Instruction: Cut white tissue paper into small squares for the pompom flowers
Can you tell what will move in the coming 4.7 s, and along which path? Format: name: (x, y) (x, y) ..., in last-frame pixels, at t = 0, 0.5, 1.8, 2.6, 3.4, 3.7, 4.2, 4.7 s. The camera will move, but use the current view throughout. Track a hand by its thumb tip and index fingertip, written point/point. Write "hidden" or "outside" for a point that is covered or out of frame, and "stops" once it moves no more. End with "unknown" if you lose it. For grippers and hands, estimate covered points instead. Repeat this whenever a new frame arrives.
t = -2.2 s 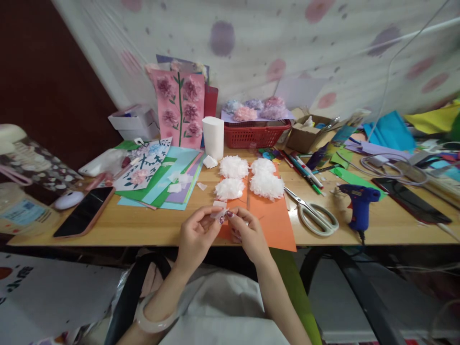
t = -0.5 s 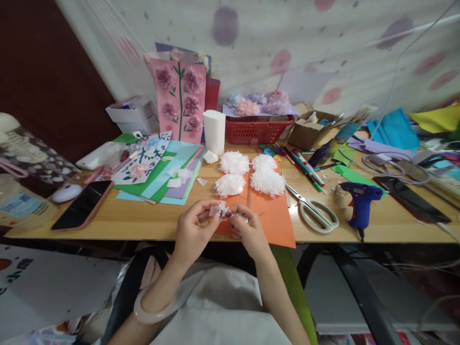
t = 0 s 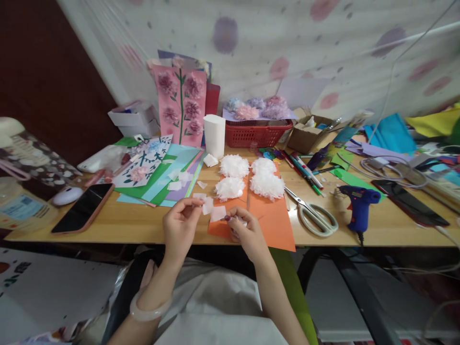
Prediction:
small white tissue square: (218, 214) (218, 208) (228, 210) (222, 222) (224, 214) (224, 215) (222, 215) (218, 214)
left hand: (200, 203)/(200, 203) (220, 214)/(224, 212) (227, 208)/(223, 210) (220, 211)/(214, 201) (219, 215)/(219, 219) (220, 218)/(220, 223) (219, 220)/(221, 212) (204, 201)/(199, 199)
right hand: (225, 217)/(226, 223) (224, 214)/(222, 218) (233, 204)/(229, 213) (225, 214)/(226, 224) (229, 212)/(225, 219) (227, 217)/(226, 221) stops

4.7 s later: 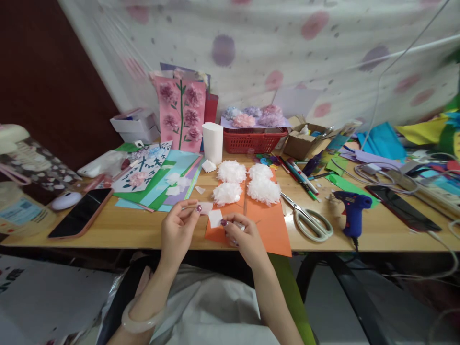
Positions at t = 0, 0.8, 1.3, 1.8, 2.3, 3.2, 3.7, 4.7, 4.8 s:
left hand: (202, 206)/(197, 203) (215, 218)/(219, 215) (201, 204)/(202, 203) (206, 207)/(204, 205) (194, 205)/(193, 202) (214, 221)/(215, 223) (217, 226)/(217, 221) (212, 208)/(203, 205) (219, 209)/(209, 205)

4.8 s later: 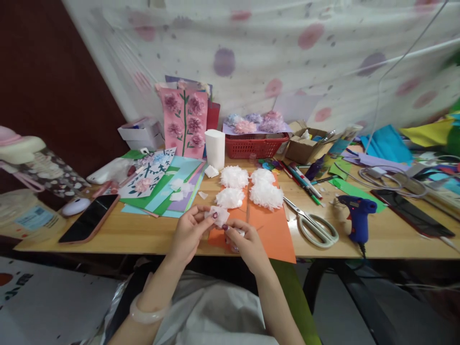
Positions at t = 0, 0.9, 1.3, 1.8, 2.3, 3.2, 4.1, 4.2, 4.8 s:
bunch of white tissue squares: (241, 233) (247, 230) (249, 228) (247, 230) stops
small white tissue square: hidden hidden hidden hidden hidden hidden (233, 222) (234, 221) (220, 212)
left hand: (221, 214)/(212, 211) (229, 217)/(233, 217) (240, 231)/(242, 237) (234, 225)/(234, 232) (230, 227)/(235, 227) (230, 224)/(233, 224) (226, 217)/(229, 220) (226, 217)/(228, 220) (217, 208)/(213, 210)
right hand: (222, 225)/(219, 231) (252, 206)/(243, 212) (251, 206)/(242, 212) (244, 215)/(241, 212) (244, 215)/(239, 212) (243, 216)/(233, 211) (242, 217)/(232, 212) (241, 217)/(231, 211) (238, 223)/(235, 212)

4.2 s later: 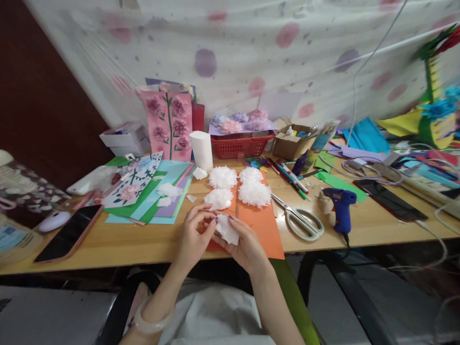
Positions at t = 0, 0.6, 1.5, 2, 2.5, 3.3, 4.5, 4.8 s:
small white tissue square: (221, 222) (207, 214) (215, 222) (211, 223) stops
left hand: (214, 219)/(217, 221) (203, 210)/(201, 213) (210, 230)/(213, 222) (205, 225)/(212, 218) (209, 229)/(209, 225) (206, 231)/(205, 234) (205, 232)/(203, 235) (205, 231)/(208, 238)
right hand: (227, 218)/(219, 213) (225, 224)/(222, 213) (218, 220)/(221, 228) (214, 225)/(213, 227) (216, 220)/(213, 229) (211, 228)/(214, 232) (210, 229)/(212, 233) (209, 231)/(214, 235)

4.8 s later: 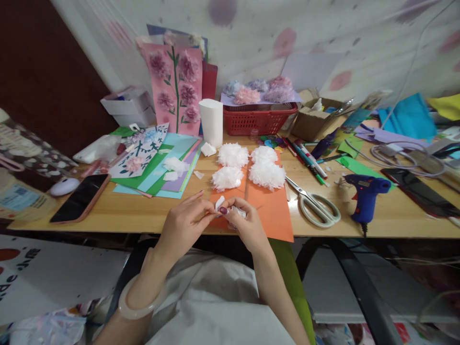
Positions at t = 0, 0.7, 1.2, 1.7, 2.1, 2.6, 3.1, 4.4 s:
left hand: (213, 209)/(216, 216) (215, 214)/(214, 209) (208, 200)/(205, 192) (188, 194)/(199, 189) (217, 209)/(225, 201) (215, 208)/(211, 209) (213, 210)/(216, 214) (215, 209)/(218, 206)

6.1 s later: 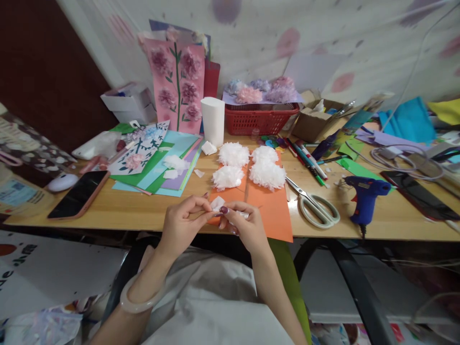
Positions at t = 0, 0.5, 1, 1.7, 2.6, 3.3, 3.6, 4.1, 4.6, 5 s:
small white tissue square: (217, 204) (214, 201) (215, 199) (212, 197) (180, 163) hidden hidden hidden hidden hidden
left hand: (216, 210)/(208, 213) (209, 201)/(201, 200) (202, 202)/(213, 198) (205, 192)/(204, 190) (176, 149)/(176, 149) (236, 216)/(240, 206) (225, 204)/(228, 202) (221, 198)/(223, 202) (217, 199)/(214, 194) (221, 202)/(218, 202)
right hand: (222, 206)/(216, 215) (221, 206)/(219, 213) (221, 205)/(218, 212) (219, 207)/(217, 209) (230, 194)/(226, 200) unknown

